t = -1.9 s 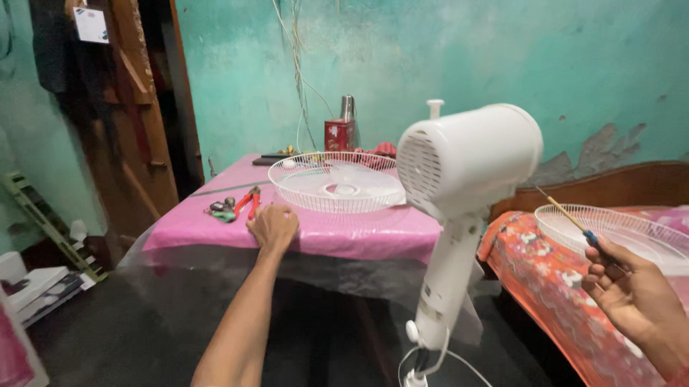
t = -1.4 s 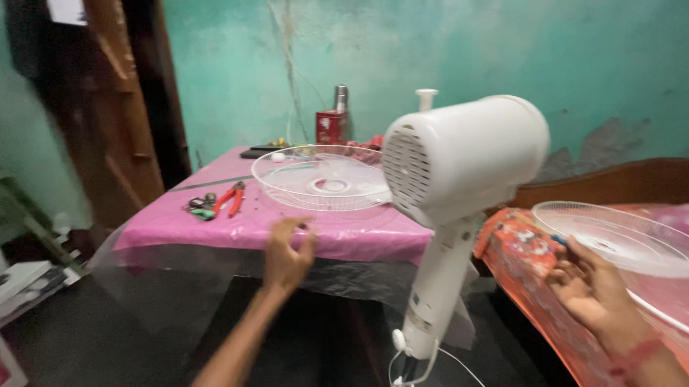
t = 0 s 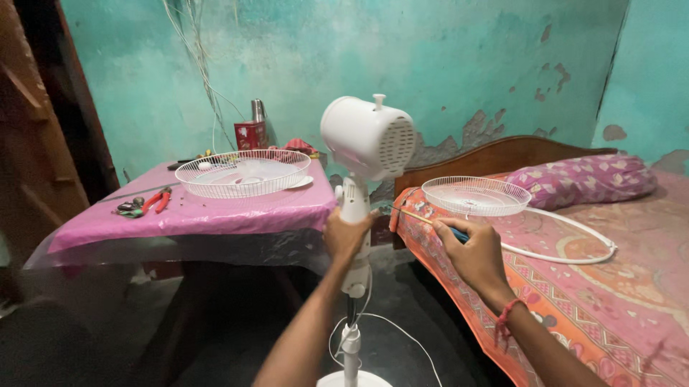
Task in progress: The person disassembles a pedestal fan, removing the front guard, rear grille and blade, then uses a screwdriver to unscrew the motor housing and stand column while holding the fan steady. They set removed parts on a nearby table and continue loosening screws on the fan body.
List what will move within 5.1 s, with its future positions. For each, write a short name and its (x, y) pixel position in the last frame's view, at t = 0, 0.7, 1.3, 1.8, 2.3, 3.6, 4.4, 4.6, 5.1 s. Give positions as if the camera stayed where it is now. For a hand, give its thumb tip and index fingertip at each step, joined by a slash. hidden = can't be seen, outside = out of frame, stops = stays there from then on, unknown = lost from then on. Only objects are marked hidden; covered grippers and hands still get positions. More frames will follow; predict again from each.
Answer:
blue-handled screwdriver: (439, 225) (400, 220) (391, 215) (381, 210) (380, 214) (391, 213) (386, 209) stops
white pedestal fan body: (355, 199) (342, 214) (347, 209) (361, 214) (368, 214) (363, 203) (359, 199) stops
left hand: (377, 212)/(350, 211) (368, 224)/(362, 217) (371, 220)/(356, 217) (374, 221)/(354, 220) (370, 222)/(363, 217) (381, 201)/(387, 207) stops
right hand: (437, 225)/(438, 223) (398, 221)/(400, 214) (386, 215)/(386, 212) (380, 219)/(384, 213) (384, 223)/(386, 214) (390, 221)/(411, 223) (392, 212)/(407, 224) (389, 216)/(402, 219) (386, 213)/(407, 229)

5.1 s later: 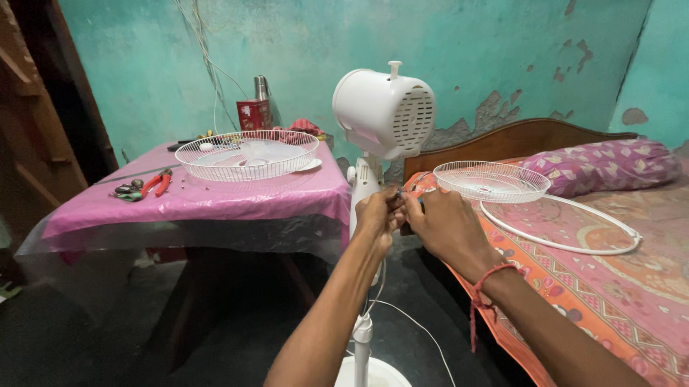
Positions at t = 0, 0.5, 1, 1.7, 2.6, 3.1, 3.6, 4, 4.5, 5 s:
blue-handled screwdriver: (403, 195) (402, 191) (404, 188) (421, 205) (406, 201) (405, 197) (401, 193) (399, 191) (394, 193) (400, 199)
left hand: (396, 183)/(399, 192) (393, 178)/(397, 180) (394, 173)/(401, 173) (379, 203)/(362, 189) (382, 206)/(366, 191) (385, 206)/(365, 190) (384, 205)/(365, 191) (383, 203)/(361, 191) (380, 190)/(387, 208) (380, 184)/(387, 188)
right hand: (406, 197)/(428, 214) (402, 199)/(421, 205) (421, 201)/(418, 191) (429, 218)/(432, 214) (400, 205)/(416, 214) (399, 203)/(418, 212) (402, 201)/(418, 206) (409, 207)/(413, 202) (410, 218)/(399, 196) (398, 215)/(414, 208)

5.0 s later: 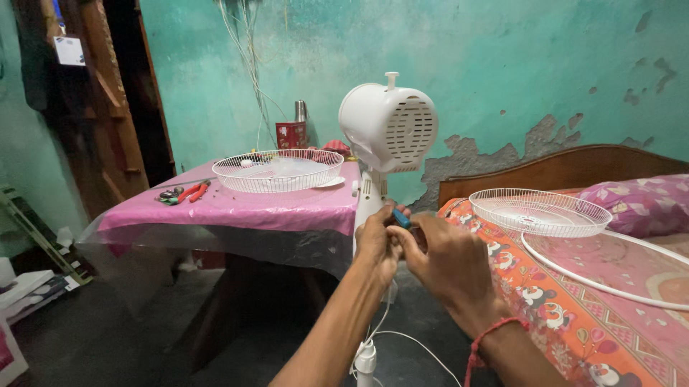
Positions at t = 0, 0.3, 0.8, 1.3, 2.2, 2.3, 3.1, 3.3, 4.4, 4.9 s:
blue-handled screwdriver: (398, 216) (400, 213) (401, 214) (397, 208) (399, 205) (397, 204) (457, 198) (470, 196) (474, 209) (475, 199)
white pedestal fan body: (370, 198) (369, 197) (371, 197) (370, 195) (380, 201) (385, 204) (479, 198) (487, 199) stops
left hand: (389, 203)/(399, 208) (385, 203)/(398, 208) (390, 200)/(403, 214) (388, 196)/(402, 210) (390, 215)/(360, 199) (402, 221)/(361, 195) (490, 220)/(480, 211) (499, 220)/(489, 212) (515, 206)/(524, 217) (511, 201)/(516, 209)
right hand: (394, 232)/(414, 227) (405, 229)/(409, 218) (406, 236)/(407, 211) (408, 236)/(407, 219) (407, 228)/(409, 222) (406, 225)/(407, 217) (459, 218)/(462, 209) (473, 216)/(477, 208) (481, 231)/(471, 218) (489, 219)/(475, 204)

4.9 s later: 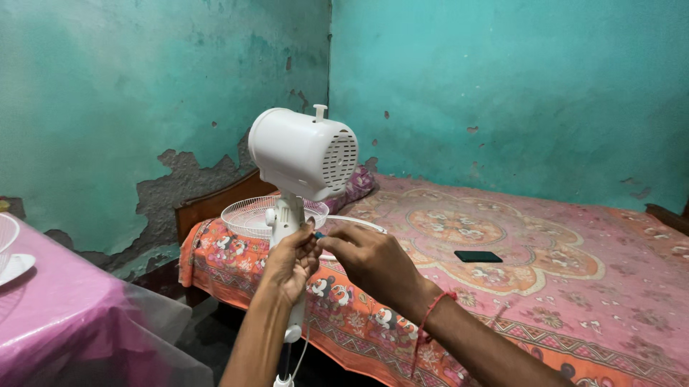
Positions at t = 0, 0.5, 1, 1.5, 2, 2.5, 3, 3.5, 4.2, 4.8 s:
white pedestal fan body: (287, 223) (285, 222) (287, 223) (288, 224) (287, 225) (285, 226) (283, 226) (281, 230) (273, 235) (264, 232)
left hand: (308, 223)/(312, 230) (309, 225)/(314, 227) (316, 224)/(318, 228) (318, 222)/(318, 230) (313, 221)/(317, 232) (317, 223)/(328, 220) (313, 223)/(319, 222) (281, 250)/(265, 240) (304, 247)/(270, 223) (296, 243)/(257, 225)
right hand: (337, 251)/(322, 241) (329, 245)/(332, 234) (330, 246)/(353, 250) (337, 252)/(338, 239) (328, 249)/(329, 241) (328, 243)/(342, 246) (322, 257)/(324, 236) (332, 256)/(317, 239) (339, 247)/(333, 237) (326, 250)/(327, 244)

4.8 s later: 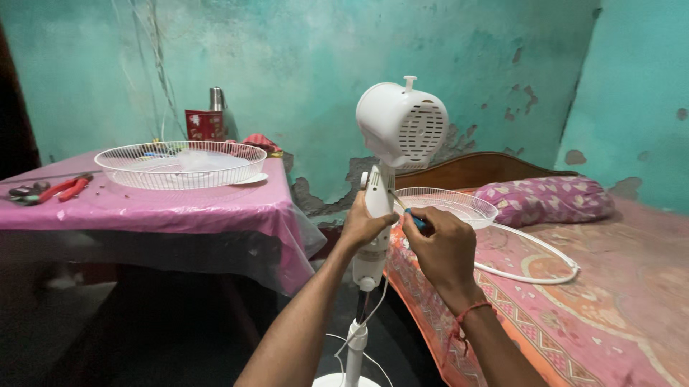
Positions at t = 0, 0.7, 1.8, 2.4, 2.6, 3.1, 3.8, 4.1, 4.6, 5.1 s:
left hand: (402, 213)/(378, 191) (397, 214)/(375, 195) (398, 222)/(372, 197) (409, 208)/(414, 224) (421, 202)/(423, 212) (415, 197)/(418, 211) (420, 195)/(422, 209) (418, 199)/(426, 203) (420, 194)/(424, 207) (418, 195)/(416, 209)
right hand: (405, 218)/(412, 215) (400, 208)/(406, 205) (402, 213)/(410, 210) (420, 217)/(417, 208) (416, 214)/(425, 199) (424, 216)/(432, 217) (426, 218)/(427, 210) (421, 210)/(438, 222) (410, 216)/(429, 205) (414, 215)/(415, 205)

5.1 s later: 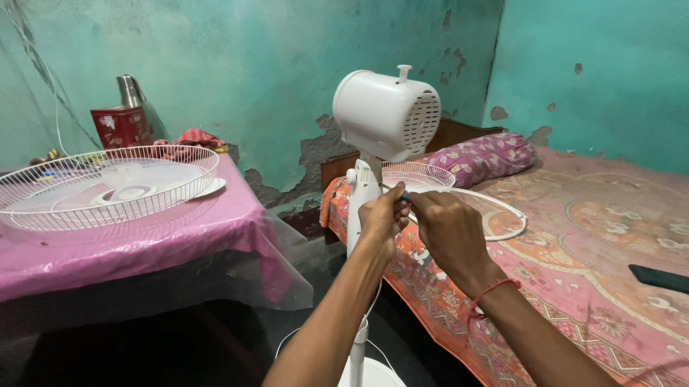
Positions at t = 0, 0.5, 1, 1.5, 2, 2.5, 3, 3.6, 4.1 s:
blue-handled screwdriver: (405, 198) (405, 199) (402, 205) (441, 217) (420, 204) (402, 206) (395, 200) (393, 197) (410, 197)
left hand: (402, 183)/(402, 197) (389, 188)/(398, 195) (381, 194)/(391, 201) (382, 200)/(343, 184) (374, 197)/(347, 192) (375, 199)/(347, 189) (376, 199)/(347, 189) (383, 187)/(389, 199) (397, 187)/(407, 188)
right hand: (414, 210)/(412, 199) (409, 209)/(414, 207) (402, 215)/(403, 199) (447, 209)/(447, 206) (425, 213)/(429, 199) (399, 215)/(404, 201) (392, 207)/(397, 194) (411, 223)/(395, 202) (413, 204)/(420, 203)

